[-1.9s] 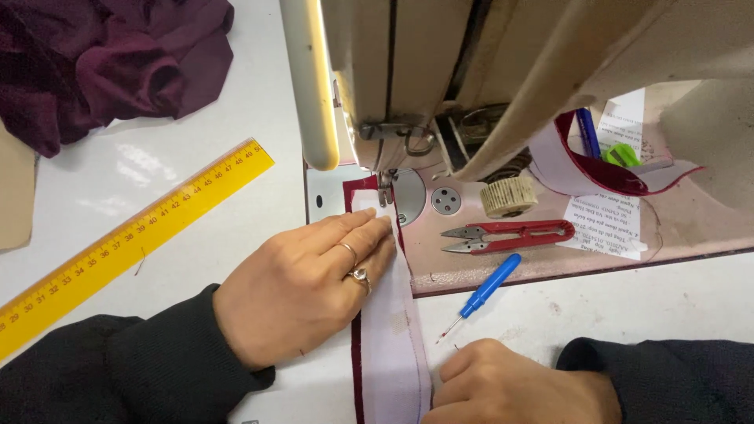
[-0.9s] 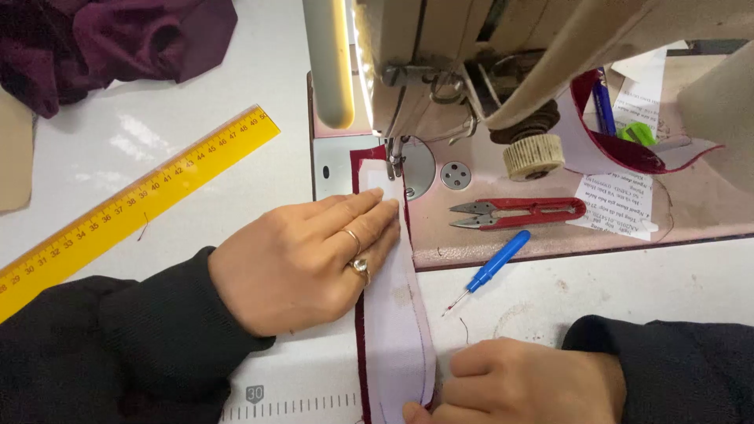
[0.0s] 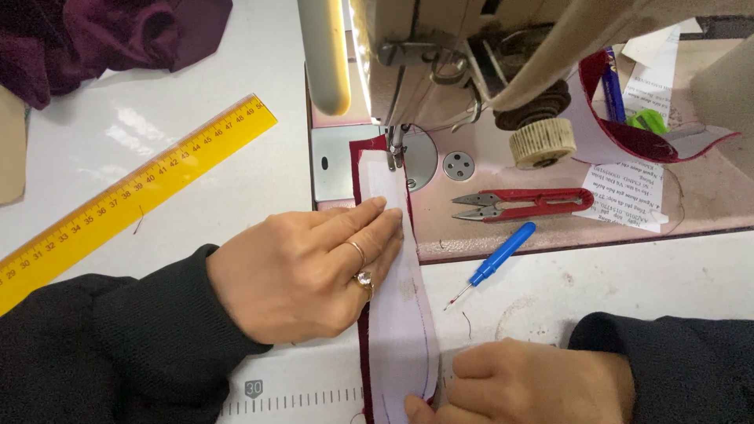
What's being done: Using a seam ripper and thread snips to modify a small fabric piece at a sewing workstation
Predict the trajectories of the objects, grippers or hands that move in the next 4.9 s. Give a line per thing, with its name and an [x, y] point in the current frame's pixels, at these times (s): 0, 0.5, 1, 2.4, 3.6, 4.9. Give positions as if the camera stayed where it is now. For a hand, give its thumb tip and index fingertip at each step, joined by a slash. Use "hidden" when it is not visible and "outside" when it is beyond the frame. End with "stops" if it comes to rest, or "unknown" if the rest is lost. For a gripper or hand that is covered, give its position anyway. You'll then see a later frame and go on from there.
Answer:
white and burgundy fabric strip: [392, 285] [392, 286] [392, 286] [387, 275] [379, 209] [387, 225]
blue seam ripper: [495, 260] [495, 260] [495, 260] [495, 260] [495, 260] [477, 240]
left hand: [376, 256]/[398, 237] [389, 337]/[410, 293] [380, 335]/[410, 296] [374, 359]/[393, 330] [351, 254]/[380, 206] [353, 239]/[373, 253]
right hand: outside/[416, 407] [451, 412]/[416, 402] [436, 399]/[419, 401] [432, 403]/[458, 370] [505, 217]/[504, 189] [506, 257]/[452, 222]

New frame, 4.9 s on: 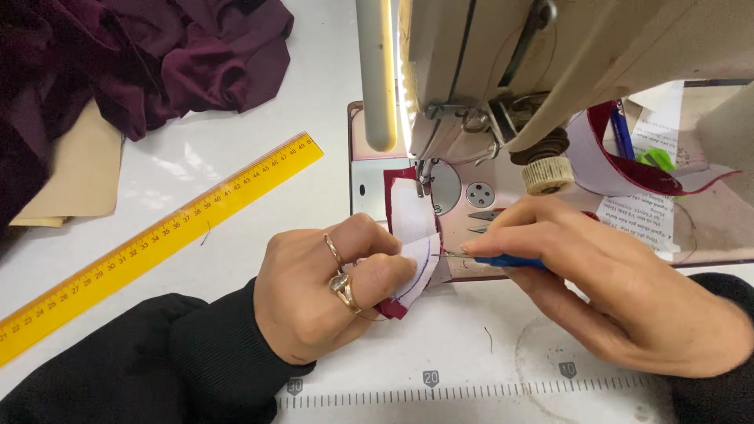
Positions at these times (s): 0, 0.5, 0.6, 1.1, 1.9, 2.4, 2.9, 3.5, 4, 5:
blue seam ripper: [495, 259] [491, 267] [492, 268] [491, 269] [496, 267] [500, 262] [496, 268] [494, 267] [496, 272] [482, 269]
left hand: [387, 255]/[404, 268] [380, 254]/[404, 269] [385, 254]/[403, 271] [396, 258]/[402, 273] [395, 260]/[400, 273] [390, 254]/[396, 277] [392, 261]/[397, 280] [395, 266]/[399, 280] [396, 265]/[401, 282] [402, 265]/[407, 283]
right hand: [522, 276]/[473, 243] [515, 279]/[466, 255] [513, 280]/[464, 255] [514, 280]/[464, 259] [515, 275]/[472, 256] [517, 272]/[476, 249] [511, 275]/[467, 257] [510, 275]/[469, 254] [513, 278]/[469, 260] [503, 279]/[464, 254]

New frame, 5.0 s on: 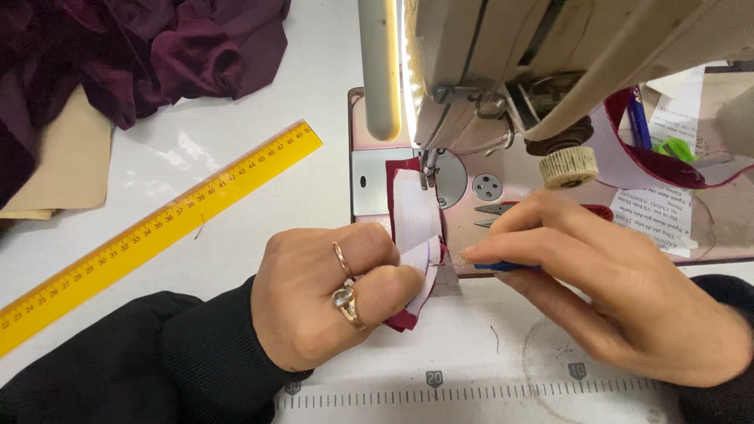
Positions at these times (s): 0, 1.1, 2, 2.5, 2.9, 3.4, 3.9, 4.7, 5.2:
left hand: [405, 263]/[410, 281] [405, 268]/[413, 279] [405, 267]/[407, 286] [419, 280]/[412, 285] [417, 279]/[414, 287] [417, 271]/[418, 290] [416, 282]/[412, 287] [417, 281]/[411, 289] [412, 272]/[406, 293]
right hand: [513, 277]/[471, 250] [513, 277]/[475, 249] [508, 274]/[471, 251] [515, 275]/[474, 248] [517, 275]/[477, 248] [521, 277]/[474, 251] [505, 276]/[468, 264] stops

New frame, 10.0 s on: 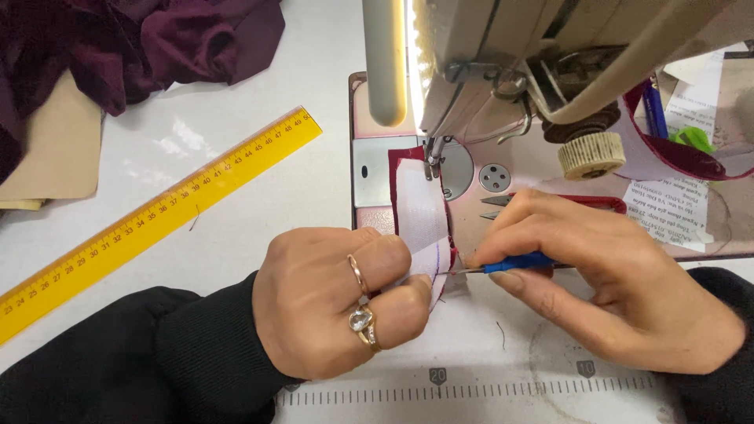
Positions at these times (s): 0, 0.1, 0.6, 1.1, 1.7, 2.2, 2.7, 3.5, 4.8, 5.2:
white and burgundy fabric strip: [428, 243] [428, 243] [429, 243] [435, 249] [442, 253] [433, 237] [433, 235] [432, 236] [428, 241] [428, 227]
blue seam ripper: [498, 265] [502, 263] [498, 266] [509, 267] [504, 281] [501, 306] [497, 316] stops
red thread snips: [563, 200] [563, 200] [563, 200] [563, 200] [563, 200] [563, 200] [540, 193] [528, 263] [519, 242] [536, 241]
left hand: [417, 272]/[410, 294] [416, 274]/[412, 296] [418, 274]/[411, 296] [426, 268]/[412, 298] [449, 299]/[447, 295] [423, 269]/[428, 278] [420, 262]/[426, 275] [421, 259]/[400, 290] [423, 267]/[443, 241] [421, 227]/[428, 231]
right hand: [503, 274]/[477, 270] [503, 272]/[481, 264] [502, 272]/[477, 269] [512, 278]/[479, 263] [478, 298]/[480, 297] [507, 318]/[499, 286] [589, 226]/[510, 180] [496, 284]/[465, 232] [470, 244]/[460, 253] [486, 242]/[491, 237]

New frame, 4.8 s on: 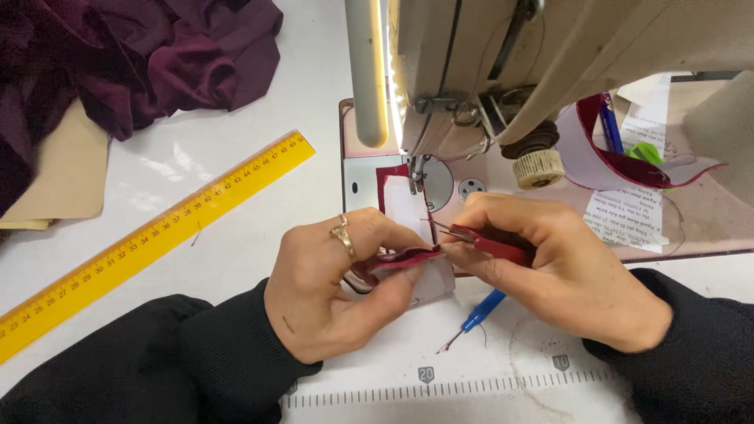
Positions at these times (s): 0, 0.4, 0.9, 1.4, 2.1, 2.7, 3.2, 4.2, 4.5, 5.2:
red thread snips: [489, 245] [504, 244] [478, 256] [487, 253] [469, 263] [472, 269] [469, 266] [480, 261] [466, 264] [487, 248]
left hand: [407, 271]/[425, 247] [406, 236]/[413, 240] [412, 252]/[422, 246] [411, 254]/[417, 249] [412, 263]/[416, 252] [410, 259]/[417, 250] [412, 264]/[416, 252] [408, 276]/[422, 254] [408, 279]/[421, 252] [402, 267]/[439, 249]
right hand: [449, 250]/[442, 259] [464, 248]/[468, 244] [458, 266]/[440, 252] [463, 267]/[458, 258] [464, 278]/[448, 257] [472, 294]/[449, 261] [464, 287]/[450, 258] [470, 281]/[453, 258] [465, 284]/[447, 261] [461, 261]/[461, 255]

